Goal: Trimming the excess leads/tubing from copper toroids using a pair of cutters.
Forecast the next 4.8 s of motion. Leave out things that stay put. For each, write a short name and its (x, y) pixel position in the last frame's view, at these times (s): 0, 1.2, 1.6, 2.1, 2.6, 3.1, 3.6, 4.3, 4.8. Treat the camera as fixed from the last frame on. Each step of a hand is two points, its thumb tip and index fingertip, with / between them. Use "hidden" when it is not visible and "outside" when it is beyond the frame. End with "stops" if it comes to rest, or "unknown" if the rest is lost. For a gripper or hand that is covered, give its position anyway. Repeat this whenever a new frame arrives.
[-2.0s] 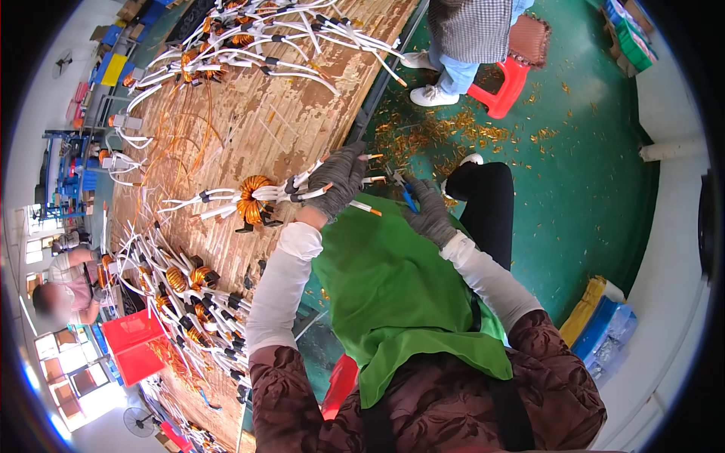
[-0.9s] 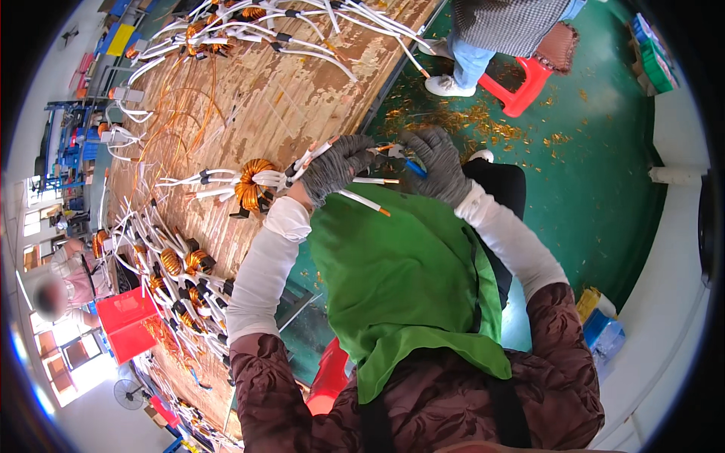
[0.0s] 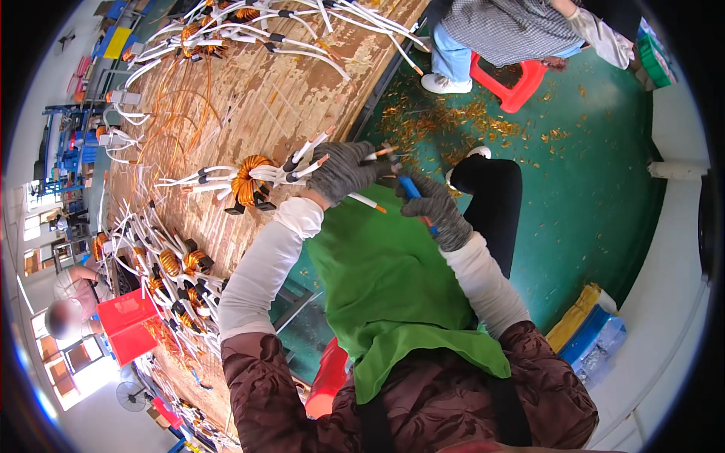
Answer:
blue-handled cutters: (409, 188) (404, 174) (401, 172) (400, 185) (409, 162) (411, 204) (439, 197) (436, 223) (437, 224)
copper toroid with white leads: (254, 181) (262, 181) (260, 180) (260, 180) (260, 180) (260, 179) (253, 182) (262, 183) (280, 171)
left hand: (392, 173)/(377, 153) (378, 148)/(380, 137) (379, 146)/(378, 138) (379, 150)/(376, 140) (379, 156)/(377, 149) (400, 191)/(387, 170) (397, 185)/(373, 171) (268, 203)/(250, 151) (295, 202)/(282, 147)
right hand: (407, 208)/(399, 185) (403, 198)/(415, 159) (397, 190)/(407, 152) (393, 200)/(392, 170) (416, 170)/(406, 133) (411, 223)/(399, 197) (441, 196)/(432, 190) (438, 207)/(436, 210) (439, 215)/(437, 218)

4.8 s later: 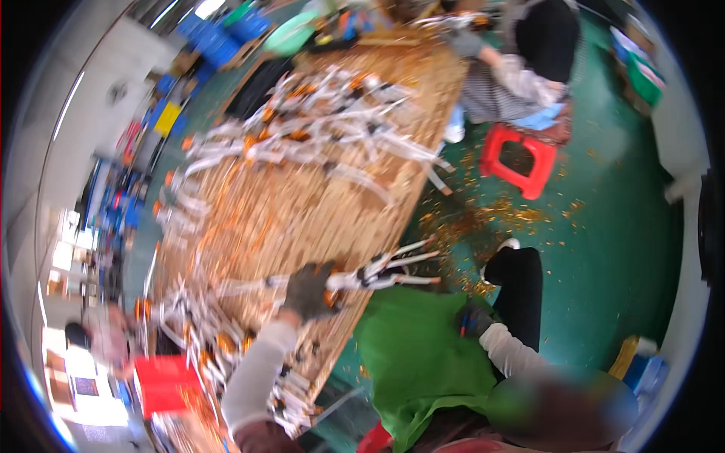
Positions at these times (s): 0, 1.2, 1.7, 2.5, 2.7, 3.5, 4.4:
blue-handled cutters: (467, 318) (453, 316) (458, 296) (450, 313) (450, 313) (467, 299) (471, 304)
left hand: (343, 309)/(330, 264) (349, 296)/(350, 274) (455, 291)/(450, 279) (447, 295)/(452, 293) (441, 284)/(445, 282) (384, 269)/(378, 255) (225, 344)/(210, 342)
right hand: (468, 310)/(467, 313) (446, 312)/(443, 314) (462, 296)/(459, 288) (461, 320)/(447, 313) (461, 323)/(445, 315) (472, 291)/(465, 286) (471, 294)/(467, 295)

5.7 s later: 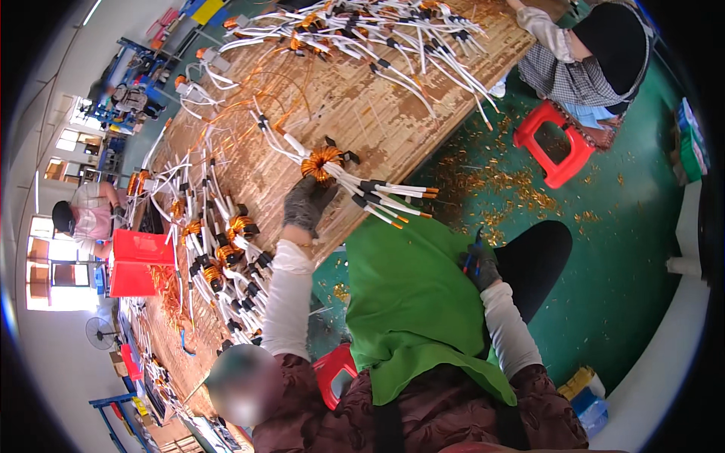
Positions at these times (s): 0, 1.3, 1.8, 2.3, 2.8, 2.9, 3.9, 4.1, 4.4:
blue-handled cutters: (472, 251) (475, 253) (479, 257) (474, 255) (476, 257) (477, 257) (466, 190) (465, 191) (463, 196)
copper toroid with white leads: (323, 164) (334, 164) (342, 162) (336, 175) stops
left hand: (309, 176)/(316, 170) (407, 124)/(399, 137) (342, 182)/(336, 139) (337, 205)/(322, 163) (445, 155)/(446, 137) (442, 153)/(443, 139) (445, 170)/(446, 162) stops
right hand: (474, 243)/(469, 245) (478, 247)/(473, 249) (482, 249)/(477, 251) (475, 249)/(471, 251) (469, 254)/(472, 250) (471, 253)/(473, 249) (462, 208)/(471, 176) (467, 208)/(476, 179) (460, 223)/(459, 196)

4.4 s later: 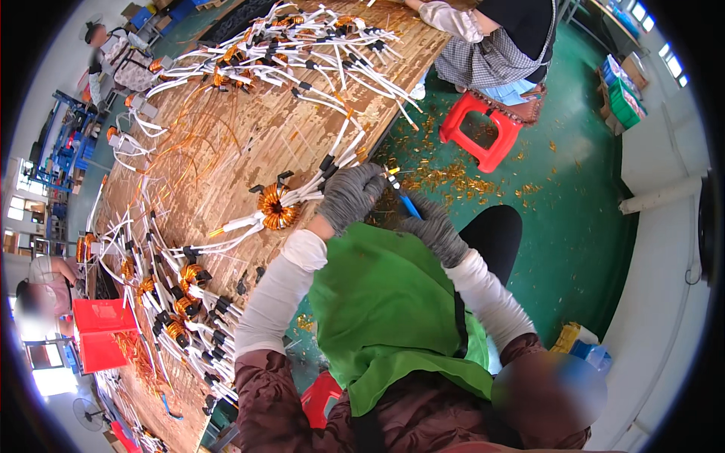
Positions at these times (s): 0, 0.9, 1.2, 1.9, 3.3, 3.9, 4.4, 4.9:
blue-handled cutters: (404, 198) (415, 216) (409, 235) (461, 227) (398, 175) (398, 173) (399, 171) (415, 207)
left hand: (382, 178)/(382, 171) (409, 210)/(393, 197) (403, 222)/(385, 208) (388, 173)/(384, 152) (372, 164)/(373, 156) (365, 170)/(369, 169) (371, 166)/(375, 165) (409, 201)/(392, 185)
right hand: (407, 224)/(400, 199) (421, 240)/(411, 214) (408, 252)/(402, 233) (456, 231)/(454, 216) (408, 195)/(399, 159) (411, 183)/(391, 143) (410, 186)/(396, 153) (419, 230)/(408, 203)

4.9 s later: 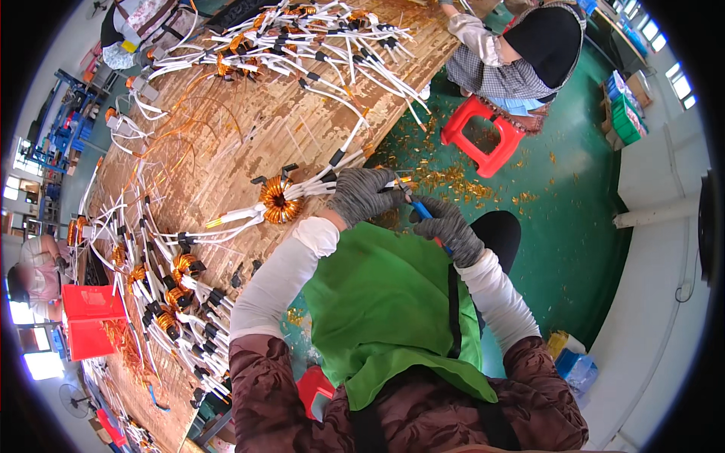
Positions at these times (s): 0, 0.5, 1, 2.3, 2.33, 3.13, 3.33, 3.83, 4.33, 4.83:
blue-handled cutters: (418, 207) (483, 218) (471, 188) (406, 179) (408, 181) (424, 198) (422, 206) (459, 222) (436, 251) (428, 253)
copper toroid with white leads: (280, 199) (281, 199) (282, 197) (282, 201) (281, 201) (285, 199) (291, 200) (286, 205) (282, 199) (242, 174)
left hand: (413, 201)/(395, 183) (412, 184)/(393, 156) (371, 150)/(377, 149) (373, 168)/(375, 161) (371, 168)/(374, 161) (416, 192)/(397, 185) (418, 200)/(402, 187) (385, 174)/(376, 147) (281, 201)/(294, 171) (252, 191)/(245, 169)
right hand: (421, 231)/(411, 203) (489, 221)/(479, 202) (469, 215)/(467, 179) (421, 211)/(400, 176) (421, 209)/(402, 170) (432, 224)/(418, 191) (426, 231)/(418, 198) (458, 220)/(459, 204) (432, 246)/(433, 238) (424, 251)/(424, 246)

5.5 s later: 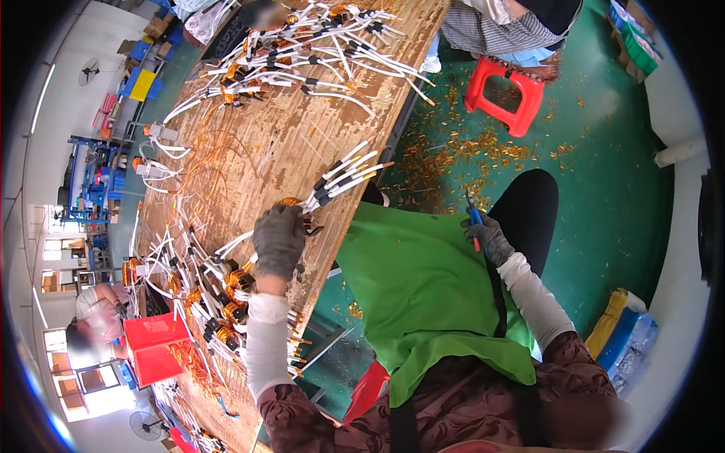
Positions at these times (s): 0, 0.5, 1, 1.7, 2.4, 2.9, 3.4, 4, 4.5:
blue-handled cutters: (473, 217) (430, 208) (403, 191) (409, 226) (410, 199) (384, 187) (383, 185) (397, 200) (430, 196)
left hand: (303, 219)/(302, 209) (353, 180)/(357, 170) (353, 174)/(356, 166) (387, 207)/(393, 181) (343, 173)/(343, 164) (357, 173)/(357, 167) (351, 175)/(354, 171) (381, 194)/(375, 178) (395, 203)/(383, 191)
right hand: (471, 229)/(471, 210) (440, 232)/(433, 196) (416, 216)/(387, 192) (441, 252)/(395, 225) (418, 221)/(411, 184) (395, 200)/(387, 168) (395, 197)/(379, 158) (406, 226)/(393, 199) (426, 213)/(420, 185)

